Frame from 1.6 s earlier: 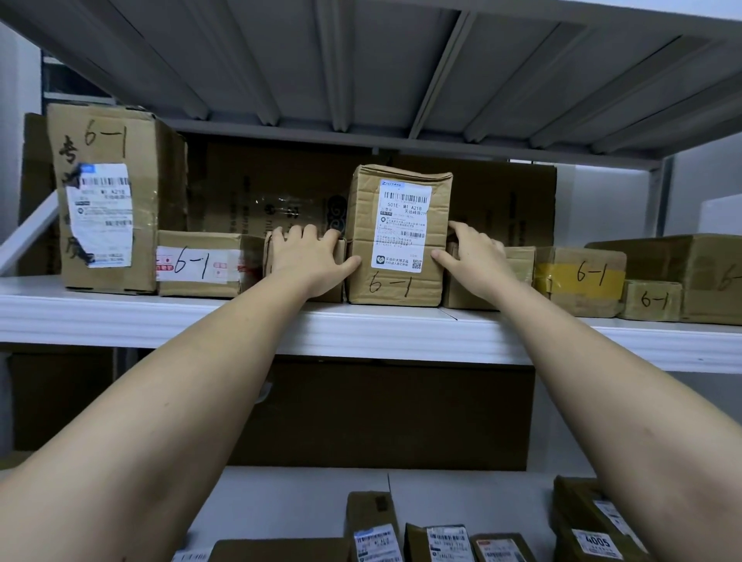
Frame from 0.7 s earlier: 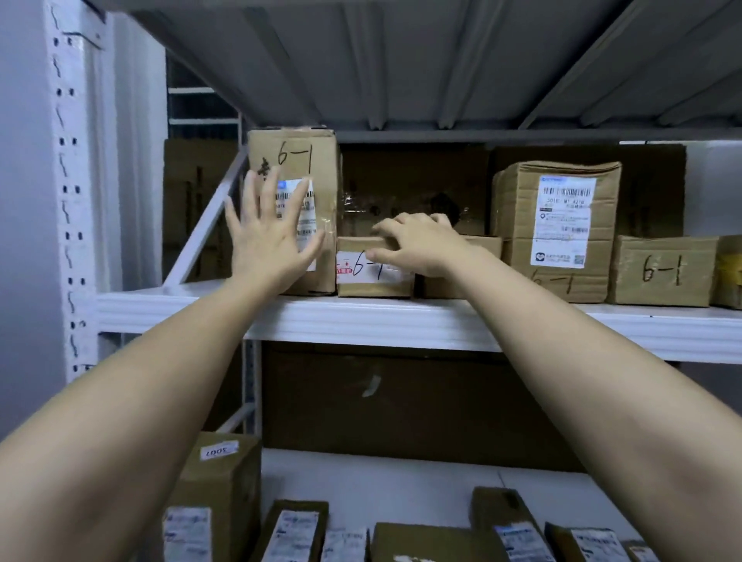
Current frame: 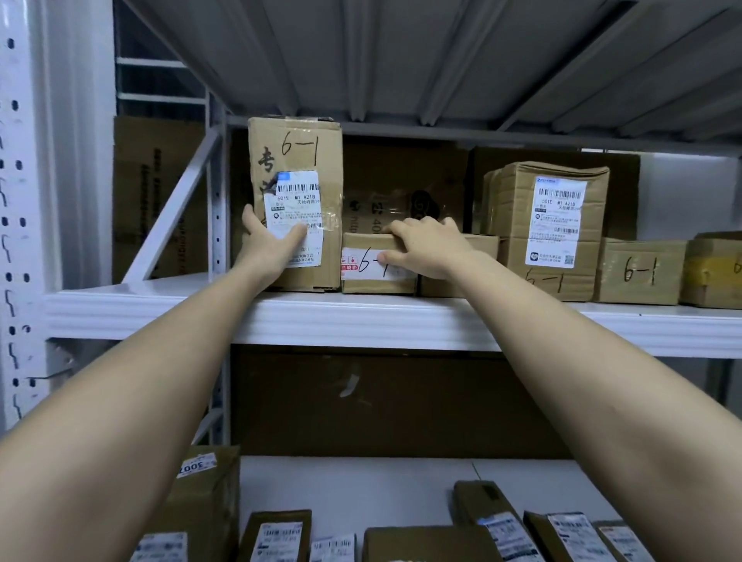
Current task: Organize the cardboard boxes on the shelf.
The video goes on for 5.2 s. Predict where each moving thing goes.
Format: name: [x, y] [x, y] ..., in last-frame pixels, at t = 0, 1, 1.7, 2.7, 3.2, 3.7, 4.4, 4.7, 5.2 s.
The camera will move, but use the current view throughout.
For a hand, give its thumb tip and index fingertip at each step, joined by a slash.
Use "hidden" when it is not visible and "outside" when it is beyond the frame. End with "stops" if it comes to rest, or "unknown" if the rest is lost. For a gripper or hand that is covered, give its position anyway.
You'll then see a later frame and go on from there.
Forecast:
tall 6-1 box with black Chinese writing: [297, 204] [307, 246] [307, 246] hidden hidden hidden hidden hidden hidden
small narrow box covered by white label: [333, 549] [333, 549] outside outside outside stops
wide 6-2 box with white tape: [429, 546] [429, 546] outside outside outside stops
dented flat 6-2 box with white label: [570, 539] [570, 539] [570, 539] [570, 539] [570, 539] outside outside [563, 561] [560, 553]
small 6-2 box with red-cornered label: [626, 542] [626, 542] [626, 542] [626, 542] [626, 542] outside outside outside [643, 558]
box with 4005 sticker: outside outside outside outside outside outside outside [711, 559] [705, 554]
left hand: [301, 223]/[246, 206] [383, 461]/[365, 402] outside/[337, 527] outside/[340, 542] outside/[466, 542] outside/[644, 560] outside/[647, 538] outside/[637, 535] outside/[629, 528]
right hand: [376, 252]/[385, 228] [417, 469]/[424, 422] outside/[416, 516] outside/[413, 521] outside/[504, 541] outside/[701, 534] outside/[703, 504] outside/[693, 500] [717, 557]/[687, 497]

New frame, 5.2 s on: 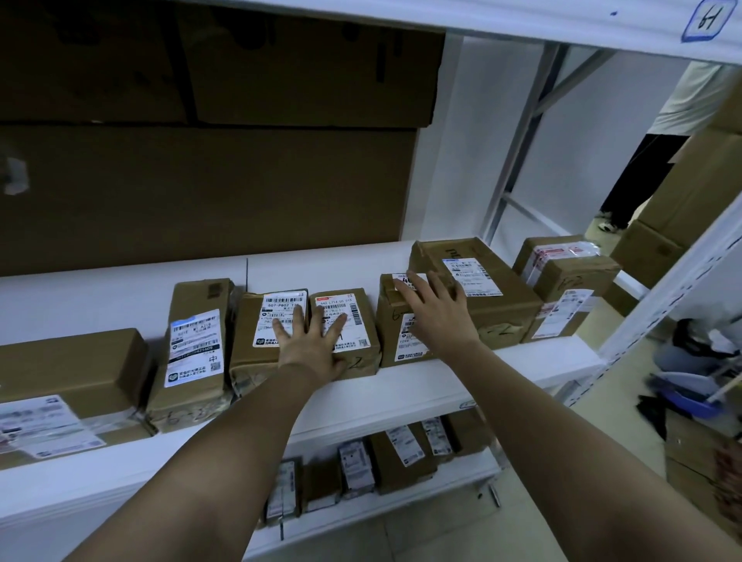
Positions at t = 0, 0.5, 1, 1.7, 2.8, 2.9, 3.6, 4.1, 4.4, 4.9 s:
wide 6-2 box with white tape: [67, 396] [67, 396] [67, 396] [67, 396] [63, 388] [64, 386] [74, 381] stops
left hand: [348, 353]/[342, 307] [351, 348]/[341, 304] [325, 373]/[309, 306] [278, 358]/[276, 315] [97, 396]/[97, 331] [99, 394]/[99, 329] outside outside outside outside
right hand: [407, 322]/[398, 272] [407, 314]/[400, 272] [372, 325]/[368, 280] [330, 361]/[324, 323] [173, 402]/[165, 348] [169, 401]/[166, 345] outside outside outside outside

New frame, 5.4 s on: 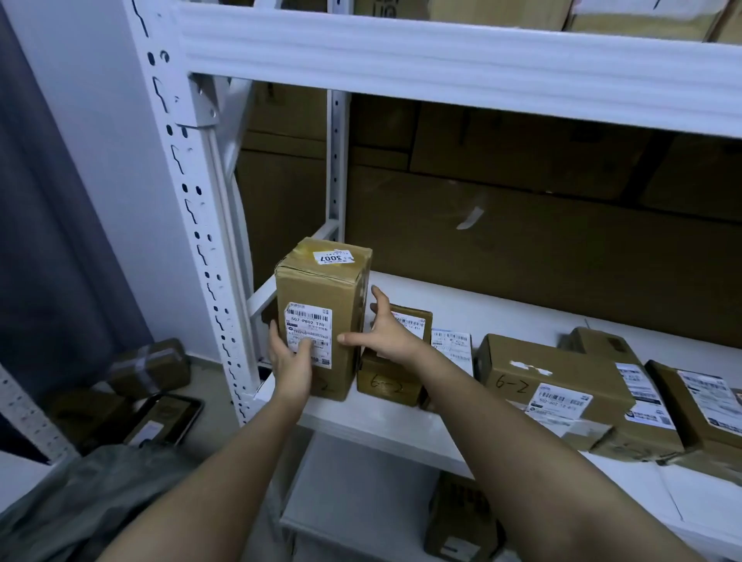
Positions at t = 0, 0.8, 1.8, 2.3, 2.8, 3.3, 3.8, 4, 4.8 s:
tall box with 3007 sticker: [322, 316] [330, 308] [396, 364] hidden hidden hidden hidden hidden hidden
left hand: [305, 337]/[277, 316] [315, 342]/[287, 328] outside outside outside outside outside outside outside
right hand: [337, 339]/[372, 287] [346, 344]/[379, 301] outside outside outside outside outside outside outside

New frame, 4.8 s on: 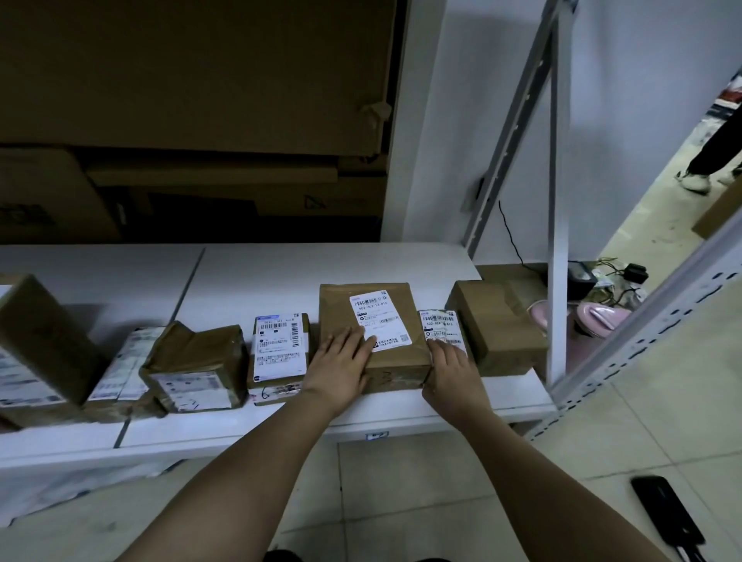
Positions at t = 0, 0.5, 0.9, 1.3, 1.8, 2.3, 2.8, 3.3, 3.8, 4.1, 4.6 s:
small crumpled box: [197, 367] [197, 367] [197, 367] [207, 369] [207, 362] [202, 364] [209, 360] [220, 353] stops
slim taped box with white label: [125, 372] [125, 372] [125, 372] [125, 372] [125, 372] [131, 374] [126, 373] [105, 387] stops
left hand: [368, 366]/[372, 327] [332, 350]/[336, 310] [254, 356]/[245, 315] [213, 380]/[223, 319] [225, 369]/[220, 309] [165, 432]/[113, 403] [164, 413]/[142, 392] [98, 437]/[68, 416] outside outside outside
right hand: [429, 372]/[428, 336] [405, 333]/[401, 309] [295, 378]/[296, 325] [283, 374]/[272, 332] [278, 374]/[279, 328] [215, 374]/[207, 321] [191, 382]/[179, 333] [78, 369]/[73, 305] outside outside outside

